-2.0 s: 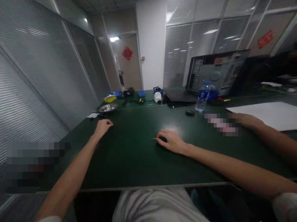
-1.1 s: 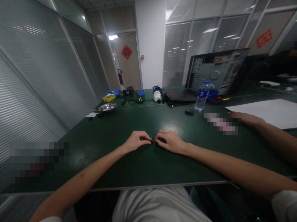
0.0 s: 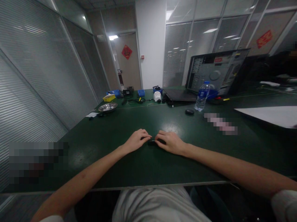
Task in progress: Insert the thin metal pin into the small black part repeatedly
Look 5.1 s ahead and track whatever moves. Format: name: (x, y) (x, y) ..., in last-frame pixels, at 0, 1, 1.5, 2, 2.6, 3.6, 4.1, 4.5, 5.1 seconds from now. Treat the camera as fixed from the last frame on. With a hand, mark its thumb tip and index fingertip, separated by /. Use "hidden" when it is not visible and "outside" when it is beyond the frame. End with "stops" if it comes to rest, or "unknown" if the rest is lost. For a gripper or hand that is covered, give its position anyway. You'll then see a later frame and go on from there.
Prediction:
small black part: (151, 142) (123, 126) (107, 124) hidden hidden hidden hidden hidden hidden
small black part: hidden hidden hidden hidden (106, 123) (142, 135) (149, 138) (151, 140) (152, 141)
left hand: (150, 139)/(153, 139) (123, 126)/(125, 124) (107, 123)/(108, 123) (107, 123)/(108, 123) (107, 123)/(107, 123) (142, 136)/(141, 135) (151, 140)/(151, 138) stops

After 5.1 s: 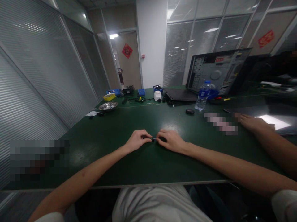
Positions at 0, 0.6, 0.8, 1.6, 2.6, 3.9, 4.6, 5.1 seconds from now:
small black part: (152, 140) (154, 138) (151, 141) (150, 138) (108, 122) hidden hidden hidden
small black part: hidden hidden hidden hidden hidden (105, 121) (148, 138) (152, 141)
left hand: (152, 140)/(152, 139) (153, 139)/(154, 138) (150, 136)/(150, 135) (150, 140)/(150, 138) (107, 123)/(107, 121) (106, 122)/(106, 122) (147, 140)/(146, 139) (152, 144)/(152, 141)

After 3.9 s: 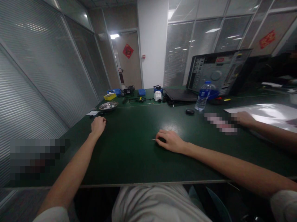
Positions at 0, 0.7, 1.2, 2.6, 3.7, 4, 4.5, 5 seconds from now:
small black part: (105, 121) (147, 138) (151, 141) (152, 141) (149, 138) (135, 128) (111, 121) (106, 120)
left hand: (106, 122)/(106, 121) (146, 139)/(146, 139) (152, 143)/(152, 141) (152, 140)/(152, 141) (149, 139)/(150, 137) (136, 129)/(137, 128) (111, 122)/(111, 120) (106, 122)/(108, 121)

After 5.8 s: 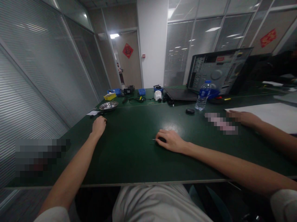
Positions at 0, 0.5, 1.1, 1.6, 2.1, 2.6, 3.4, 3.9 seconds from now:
small black part: hidden (105, 121) (111, 123) (150, 140) (152, 141) (153, 142) (154, 141) (152, 139)
left hand: (105, 121)/(107, 121) (105, 121)/(106, 121) (111, 122)/(111, 123) (150, 141)/(149, 140) (152, 142)/(152, 140) (153, 143)/(155, 142) (154, 143)/(158, 140) (152, 142)/(154, 136)

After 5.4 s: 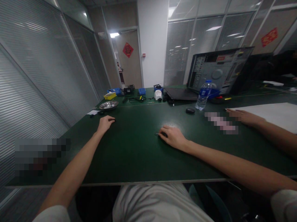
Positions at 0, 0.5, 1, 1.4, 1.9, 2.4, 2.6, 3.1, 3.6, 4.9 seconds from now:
small black part: hidden hidden hidden (112, 121) (150, 136) (152, 138) (152, 138) (153, 139) (154, 138) (151, 139)
left hand: (114, 121)/(115, 120) (112, 121)/(114, 119) (112, 121)/(113, 120) (113, 121)/(114, 121) (150, 137)/(151, 134) (152, 139)/(153, 137) (152, 139)/(154, 137) (153, 141)/(156, 140) (153, 139)/(156, 137) (149, 134)/(153, 134)
right hand: (160, 135)/(160, 135) (160, 135)/(160, 134) (160, 135)/(160, 135) (160, 135)/(160, 135) (159, 137)/(159, 137) (159, 138)/(158, 138) stops

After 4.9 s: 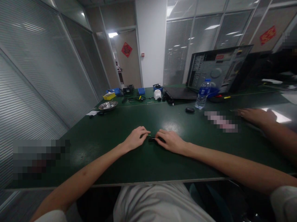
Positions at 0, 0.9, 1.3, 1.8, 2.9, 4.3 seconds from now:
small black part: (151, 139) (133, 127) (111, 122) (109, 122) hidden hidden
small black part: hidden hidden hidden hidden (109, 120) (137, 130)
left hand: (149, 135)/(152, 134) (134, 128)/(136, 125) (110, 122)/(111, 121) (109, 122)/(110, 120) (109, 122)/(110, 121) (137, 131)/(137, 130)

